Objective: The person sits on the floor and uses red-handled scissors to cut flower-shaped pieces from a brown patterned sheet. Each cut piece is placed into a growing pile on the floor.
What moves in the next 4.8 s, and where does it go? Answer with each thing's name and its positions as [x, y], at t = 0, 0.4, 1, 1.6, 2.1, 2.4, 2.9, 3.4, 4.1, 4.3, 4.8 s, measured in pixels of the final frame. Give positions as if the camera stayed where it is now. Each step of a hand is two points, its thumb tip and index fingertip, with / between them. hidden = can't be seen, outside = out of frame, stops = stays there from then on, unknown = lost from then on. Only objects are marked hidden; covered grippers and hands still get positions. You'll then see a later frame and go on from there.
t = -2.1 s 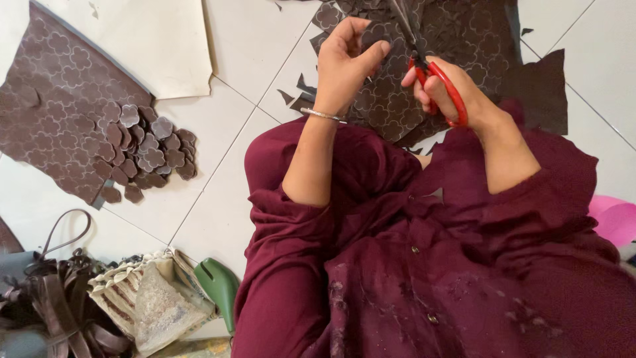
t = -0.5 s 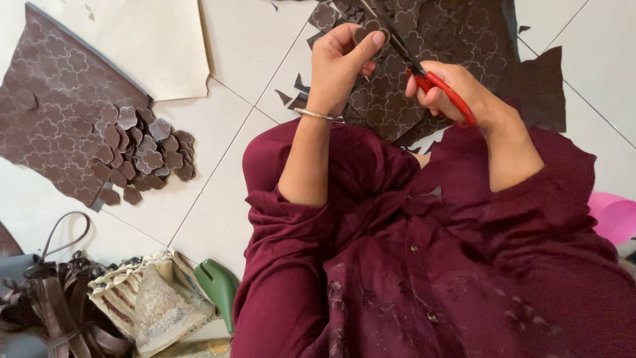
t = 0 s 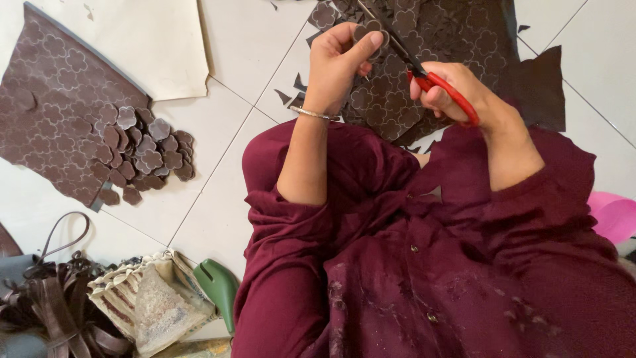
red-handled scissors: [414, 66] [411, 70] [410, 69] [423, 47] [445, 35] [440, 34] [497, 9] [498, 5] [486, 10] [468, 14] [472, 3]
brown flower-shaped piece: [369, 35] [372, 39] [373, 37] [383, 35] [412, 54] [409, 53] [154, 74] hidden hidden hidden hidden
brown flower-patterned strip: hidden hidden hidden hidden hidden hidden hidden hidden outside outside [370, 39]
left hand: [378, 35]/[374, 43] [381, 39]/[372, 50] [381, 34]/[377, 45] [375, 35]/[381, 33] [397, 60]/[405, 45] [401, 56]/[405, 47] [151, 81]/[144, 73] [314, 30]/[298, 3] outside outside [350, 42]/[351, 41]
right hand: [431, 95]/[420, 99] [433, 93]/[409, 99] [432, 90]/[411, 100] [437, 72]/[409, 74] [422, 60]/[425, 69] [418, 60]/[422, 71] [472, 17]/[457, 31] [471, 14]/[460, 26] [458, 17]/[446, 28] [451, 14]/[434, 27] [433, 39]/[440, 21]

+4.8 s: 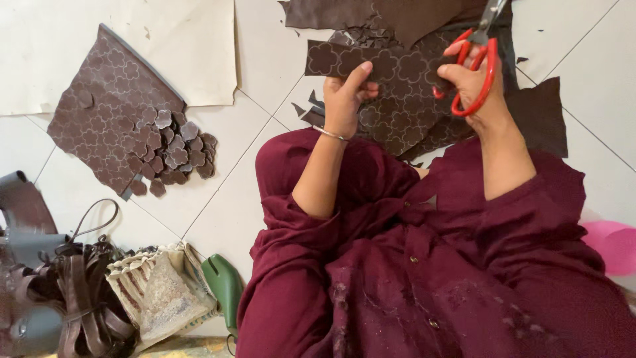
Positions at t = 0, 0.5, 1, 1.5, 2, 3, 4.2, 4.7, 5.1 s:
red-handled scissors: [479, 38] [537, 29] [437, 69] [411, 100] [411, 93] [412, 92] [417, 90] [416, 95] [415, 95]
brown flower-patterned strip: [383, 66] [424, 58] [374, 41] [362, 40] [380, 47] [385, 49] [380, 56] stops
left hand: [364, 67]/[365, 67] [380, 70]/[373, 57] [348, 53]/[345, 30] [347, 45]/[340, 22] [388, 59]/[373, 26] [389, 62]/[366, 23] [382, 61]/[361, 22] [384, 71]/[369, 25] [385, 68]/[369, 22]
right hand: [442, 69]/[449, 53] [494, 47]/[512, 34] [427, 80]/[420, 91] [412, 113]/[409, 124] [411, 103]/[404, 116] [422, 101]/[414, 119] [431, 96]/[423, 121] [435, 98]/[420, 125] [430, 102]/[418, 123]

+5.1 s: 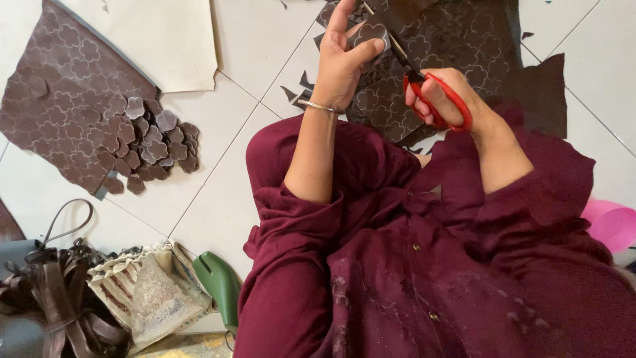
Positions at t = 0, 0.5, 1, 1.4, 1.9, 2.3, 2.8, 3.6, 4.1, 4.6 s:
red-handled scissors: [413, 75] [418, 75] [420, 76] [416, 77] [418, 74] [419, 62] [415, 70] stops
brown flower-patterned strip: [373, 36] [371, 38] [367, 37] [369, 44] [371, 46] [375, 62] [376, 64] stops
left hand: [380, 45]/outside [378, 48]/outside [370, 50]/outside [378, 55]/outside [379, 59]/outside [383, 44]/[379, 20] [390, 45]/[372, 10] [392, 46]/[359, 4] stops
right hand: [431, 83]/[414, 104] [436, 81]/[425, 108] [439, 81]/[432, 109] [444, 86]/[414, 111] [435, 76]/[425, 107] [421, 84]/[410, 84] [416, 89]/[403, 89] [431, 87]/[412, 101] [432, 89]/[404, 101] [436, 90]/[416, 104]

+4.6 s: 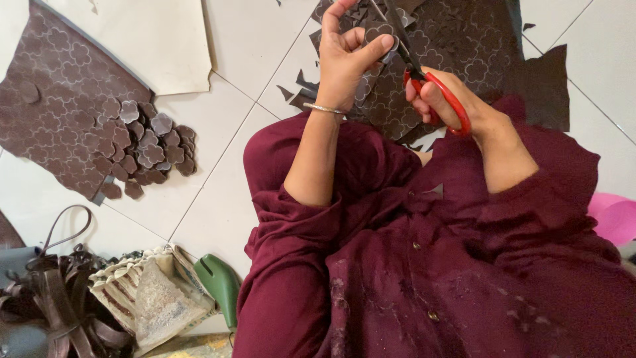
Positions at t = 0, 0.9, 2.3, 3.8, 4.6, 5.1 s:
red-handled scissors: [414, 69] [413, 68] [464, 28] [408, 62] [409, 65] [414, 64]
brown flower-shaped piece: hidden hidden [411, 51] [385, 37] [383, 35] [381, 33]
left hand: [388, 39]/[357, 0] [391, 40]/[365, 2] [402, 62]/[406, 40] [387, 35]/[378, 30] [384, 33]/[377, 25] [382, 33]/[374, 23]
right hand: [435, 86]/[415, 100] [433, 82]/[403, 98] [429, 58]/[433, 43] [419, 79]/[398, 88] [425, 82]/[405, 90] [428, 80]/[413, 91]

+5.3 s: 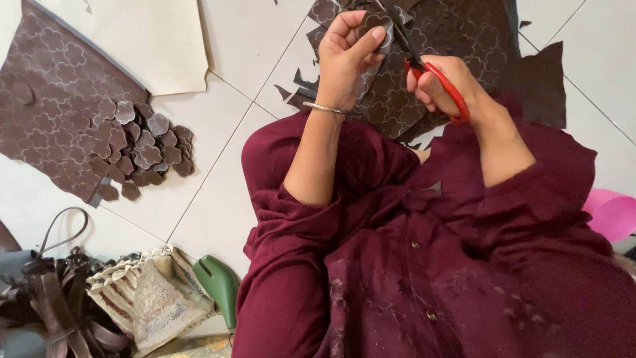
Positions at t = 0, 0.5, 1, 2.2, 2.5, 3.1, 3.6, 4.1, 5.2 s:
left hand: [378, 29]/[372, 18] [372, 29]/[365, 14] [382, 34]/[367, 11] [380, 32]/[367, 10] [377, 34]/[361, 9] [376, 32]/[362, 7] [377, 28]/[364, 14] stops

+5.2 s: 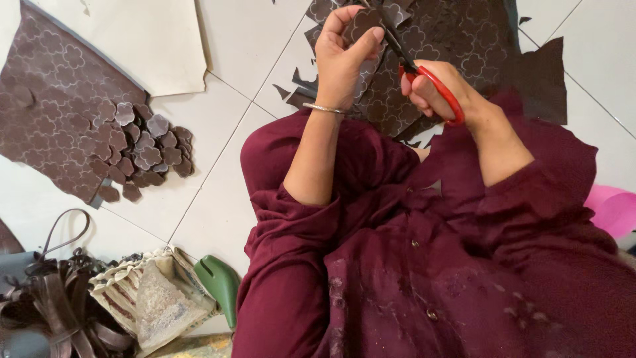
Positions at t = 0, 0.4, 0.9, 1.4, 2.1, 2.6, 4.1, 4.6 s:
red-handled scissors: [408, 65] [405, 64] [403, 66] [403, 68] [425, 40] [432, 31] [404, 63] [405, 63]
brown flower-shaped piece: [367, 27] [369, 26] [369, 27] [371, 30] [374, 29] [391, 41] [373, 30] [372, 29]
left hand: [378, 31]/[365, 14] [378, 30]/[365, 16] [376, 29]/[365, 18] [376, 30]/[368, 21] [383, 40]/[379, 25] [395, 42]/[392, 40] [379, 28]/[373, 26] [378, 29]/[372, 27]
right hand: [423, 80]/[410, 95] [418, 77]/[409, 93] [414, 79]/[406, 96] [414, 79]/[406, 98] [409, 60]/[408, 60] [418, 54]/[410, 57] [415, 78]/[404, 93] [414, 76]/[406, 93]

